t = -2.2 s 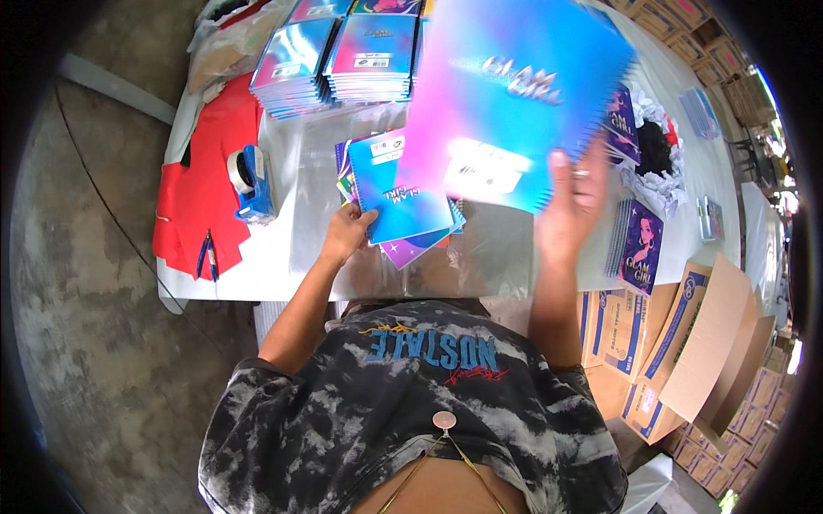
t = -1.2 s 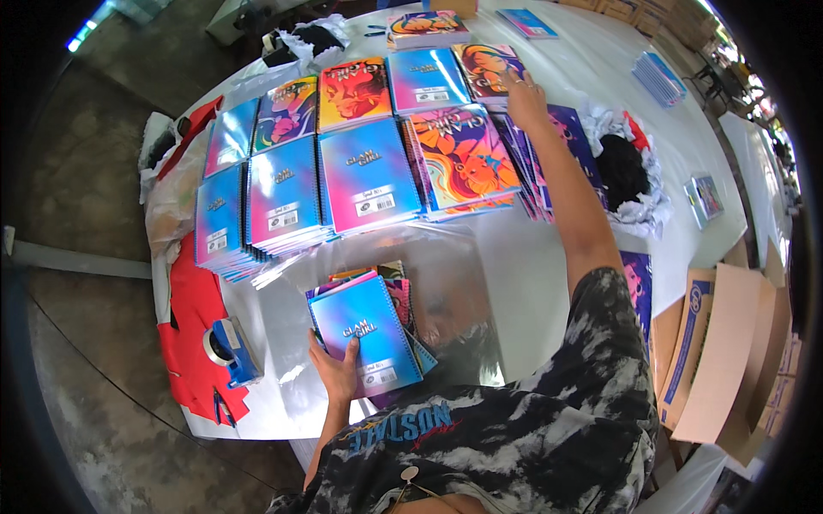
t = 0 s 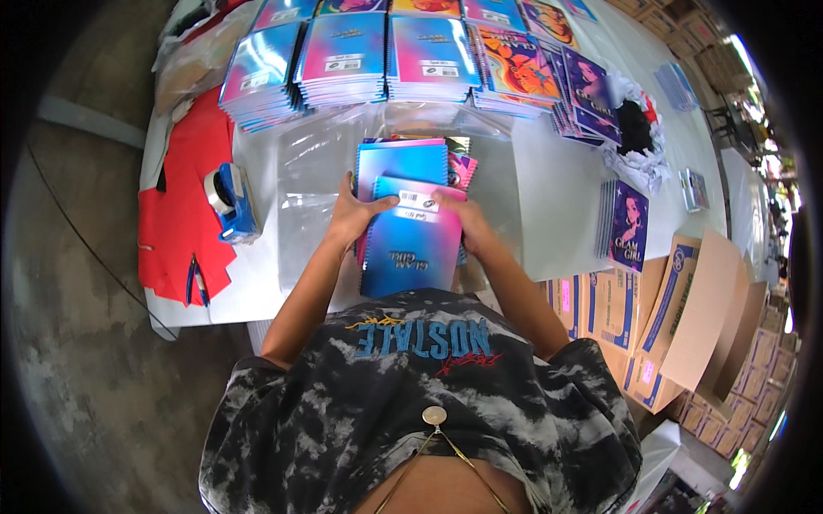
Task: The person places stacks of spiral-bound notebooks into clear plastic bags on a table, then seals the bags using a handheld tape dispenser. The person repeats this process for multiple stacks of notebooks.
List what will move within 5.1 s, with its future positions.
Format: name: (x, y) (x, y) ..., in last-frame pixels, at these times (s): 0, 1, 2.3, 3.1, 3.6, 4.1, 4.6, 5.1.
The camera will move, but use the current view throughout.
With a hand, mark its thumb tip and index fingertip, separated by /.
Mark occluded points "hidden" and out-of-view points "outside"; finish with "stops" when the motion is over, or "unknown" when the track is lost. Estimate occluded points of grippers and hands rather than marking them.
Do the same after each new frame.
stack of spiral notebooks: (411, 212) (401, 225) (409, 225) (387, 185) (395, 185) (395, 185) (395, 185) (395, 195)
clear plastic wrap: (334, 212) (334, 212) (334, 212) (334, 212) (396, 212) (397, 213) (410, 199) (400, 208)
left hand: (395, 202)/(349, 175) (370, 269)/(338, 208) (393, 270)/(359, 204) (366, 200)/(355, 221) (324, 192)/(304, 185) (312, 194)/(312, 203) (375, 184)/(367, 194) (378, 184)/(371, 157)
right hand: (433, 197)/(429, 195) (433, 264)/(457, 175) (425, 266)/(453, 190) (409, 193)/(431, 213) (484, 203)/(494, 188) (486, 188)/(489, 189) (457, 182)/(459, 183) (388, 205)/(394, 206)

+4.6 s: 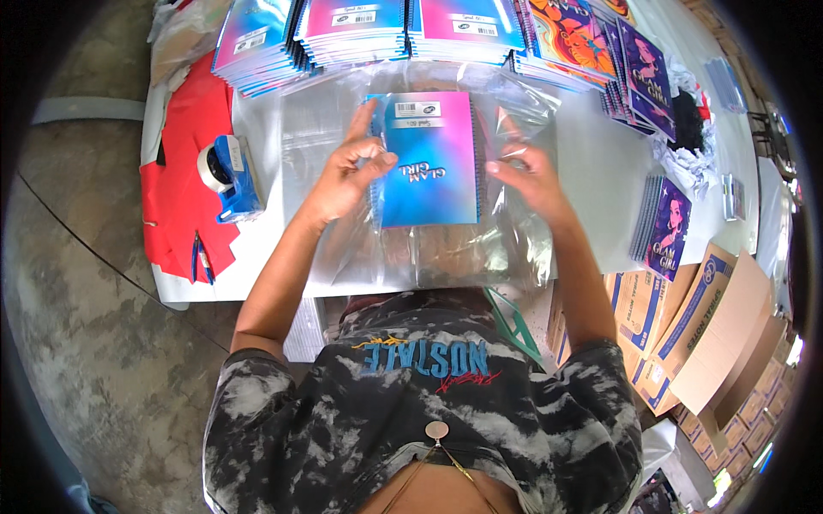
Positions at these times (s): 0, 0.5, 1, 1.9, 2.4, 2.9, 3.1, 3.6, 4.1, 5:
stack of spiral notebooks: (426, 159) (414, 172) (414, 174) (413, 166) (411, 165) (409, 171) (406, 161) (393, 158) (401, 181) (398, 160)
clear plastic wrap: (431, 180) (419, 174) (421, 182) (413, 187) (409, 187) (412, 195) (408, 180) (395, 175) (405, 209) (395, 185)
left hand: (390, 160)/(380, 171) (395, 158)/(388, 123) (421, 73)/(401, 70) (395, 251)/(382, 219) (227, 224)/(242, 219) (391, 141)/(361, 146) (347, 143)/(323, 132) (336, 169)/(327, 127) (304, 130)/(317, 116) (343, 178)/(319, 135)
right hand: (489, 161)/(490, 161) (406, 181)/(414, 181) (402, 179)/(413, 179) (405, 179)/(417, 182) (412, 183)/(394, 128) (410, 184)/(390, 104) (415, 146)/(452, 80) (426, 166)/(470, 95) (506, 144)/(578, 112) (396, 167)/(378, 135)

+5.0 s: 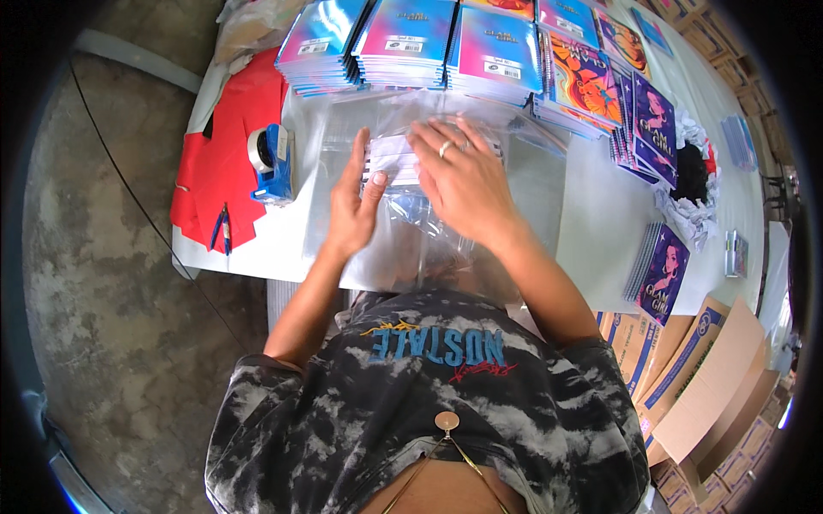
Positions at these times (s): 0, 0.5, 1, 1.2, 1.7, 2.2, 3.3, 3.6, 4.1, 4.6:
stack of spiral notebooks: (424, 164) (431, 159) (431, 158) (424, 148) (429, 147) (428, 146) (419, 151) (423, 162) (414, 159) (425, 146)
clear plastic wrap: (418, 186) (431, 168) (429, 167) (427, 157) (424, 167) (426, 162) (420, 151) (420, 153) (409, 162) (422, 146)
left hand: (377, 170)/(362, 133) (436, 194)/(435, 154) (397, 49)/(394, 41) (437, 172)/(439, 165) (263, 174)/(270, 184) (234, 173)/(245, 175) (385, 180)/(379, 145) (391, 89)/(375, 93) (373, 164)/(361, 136) (440, 175)/(423, 125)
right hand: (422, 169)/(412, 141) (457, 185)/(458, 158) (441, 190)/(425, 163) (454, 167)/(468, 131) (448, 157)/(452, 167) (452, 156)/(452, 167) (472, 182)/(498, 126) (446, 100)/(462, 105) (407, 168)/(411, 132) (440, 186)/(435, 154)

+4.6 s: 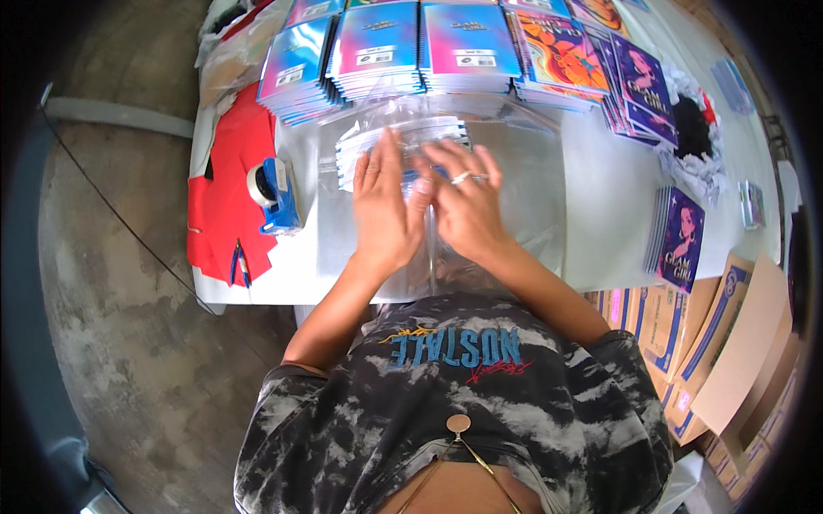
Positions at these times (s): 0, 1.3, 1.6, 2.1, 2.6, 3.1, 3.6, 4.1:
stack of spiral notebooks: (404, 154) (406, 158) (411, 159) (407, 155) (408, 156) (679, 233) (675, 243) (699, 235)
clear plastic wrap: (404, 154) (411, 164) (419, 164) (415, 158) (408, 156) (676, 231) (674, 243) (699, 235)
left hand: (426, 179)/(400, 134) (259, 214)/(258, 215) (247, 229)/(264, 223) (399, 177)/(412, 203) (402, 213)/(365, 188) (654, 197)/(690, 177) (671, 200)/(667, 170) (638, 129)/(648, 100)
right hand: (431, 190)/(418, 159) (431, 171)/(427, 178) (432, 167)/(434, 177) (431, 170)/(433, 177) (422, 169)/(400, 121) (691, 289)/(730, 274) (668, 290)/(677, 303) (697, 279)/(718, 304)

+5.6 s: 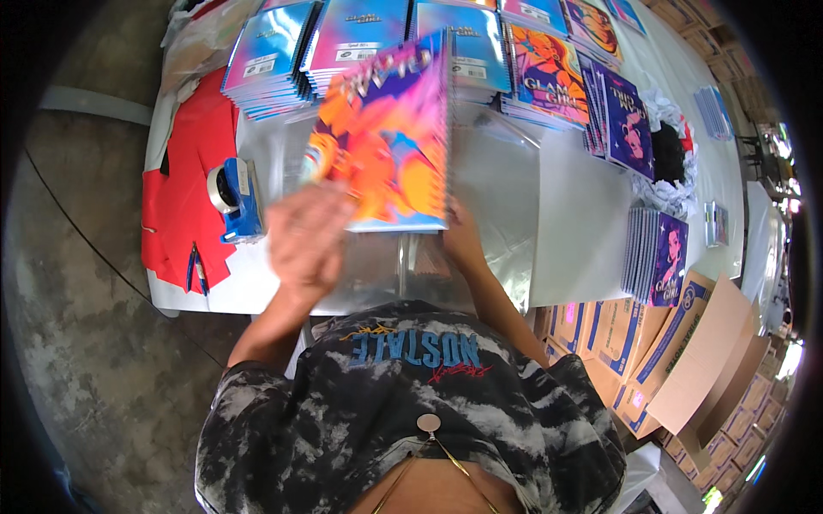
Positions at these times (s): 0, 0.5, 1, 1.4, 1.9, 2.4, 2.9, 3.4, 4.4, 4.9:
purple spiral notebook with blue-pink back: (415, 188) (357, 175) stops
orange illustrated spiral notebook: (383, 141) (437, 219) (437, 219) (437, 219) (437, 219) hidden hidden hidden hidden hidden
multicolored spiral notebook with blue-pink back: (360, 32) (356, 30) (377, 156) (381, 219) (381, 219) hidden hidden hidden hidden hidden
green-yellow spiral notebook with blue-pink back: (469, 45) (455, 45) (501, 17) (401, 176) (403, 161) (448, 146) (448, 146) (448, 146) hidden hidden
blue spiral notebook with pink girl: (270, 46) (270, 46) (270, 46) (270, 46) (298, 75) (407, 190) (407, 190) (407, 190) hidden hidden
blue-pink spiral notebook: hidden outside outside outside outside outside outside outside (401, 185) (352, 248)
dark illustrated spiral notebook with blue-pink back: hidden outside outside outside outside outside outside hidden hidden (305, 137)
red-yellow spiral notebook: outside outside outside outside outside outside outside outside (578, 177) (442, 189)
left hand: (337, 219)/(350, 200) (388, 72)/(382, 36) (352, 193)/(345, 203) (296, 113)/(275, 89) (247, 123)/(249, 125) (325, 40)/(311, 19) outside outside (359, 181)/(356, 193) (252, 185)/(256, 187)
right hand: (437, 207)/(436, 190) (470, 57)/(518, 47) (512, 64)/(520, 50) (453, 191)/(451, 169) (446, 177)/(454, 144) (498, 39)/(504, 26) outside (514, 1)/(543, 8) (620, 156)/(589, 115) (481, 186)/(489, 180)

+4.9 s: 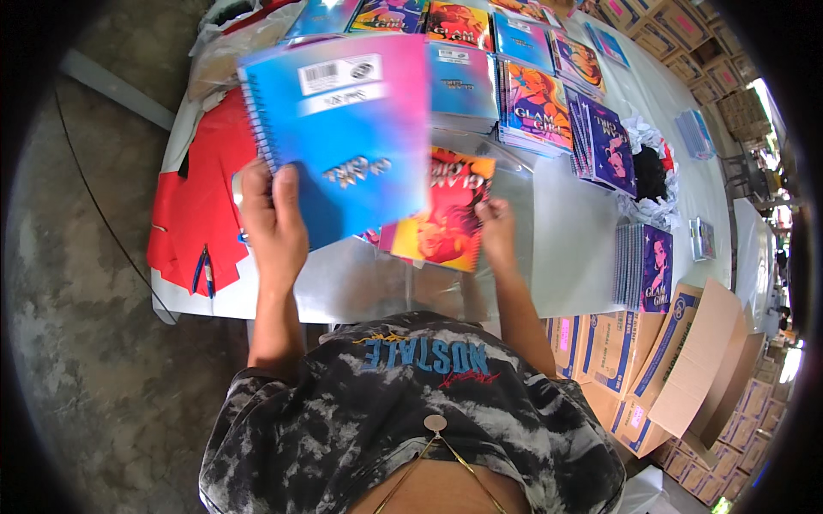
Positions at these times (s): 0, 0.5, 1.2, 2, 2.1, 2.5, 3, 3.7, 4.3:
dark illustrated spiral notebook with blue-pink back: (341, 135) (344, 121) (400, 201) (387, 254) (387, 254) hidden hidden hidden hidden
red-yellow spiral notebook: (444, 208) (469, 174) (455, 197) (455, 197) (455, 197) hidden hidden hidden hidden
blue-pink spiral notebook: hidden hidden hidden (402, 193) (399, 209) (423, 208) (423, 249) hidden hidden
stack of spiral notebooks: (408, 207) (408, 207) (408, 207) (408, 207) (411, 211) (420, 205) (427, 223) (432, 284) (427, 285)
left hand: (290, 170)/(290, 175) (285, 144)/(288, 145) (369, 210)/(353, 216) (331, 195)/(340, 192) (392, 200)/(363, 181) (406, 197)/(359, 178) (402, 240)/(388, 199) (369, 288)/(403, 228) (504, 160)/(510, 123)
right hand: (478, 205)/(485, 200) (512, 180)/(510, 171) (574, 95)/(575, 95) (490, 149)/(495, 134) (470, 187)/(476, 177) (442, 190)/(438, 195) (449, 254)/(464, 215) (464, 313)/(481, 266) (458, 317)/(472, 274)

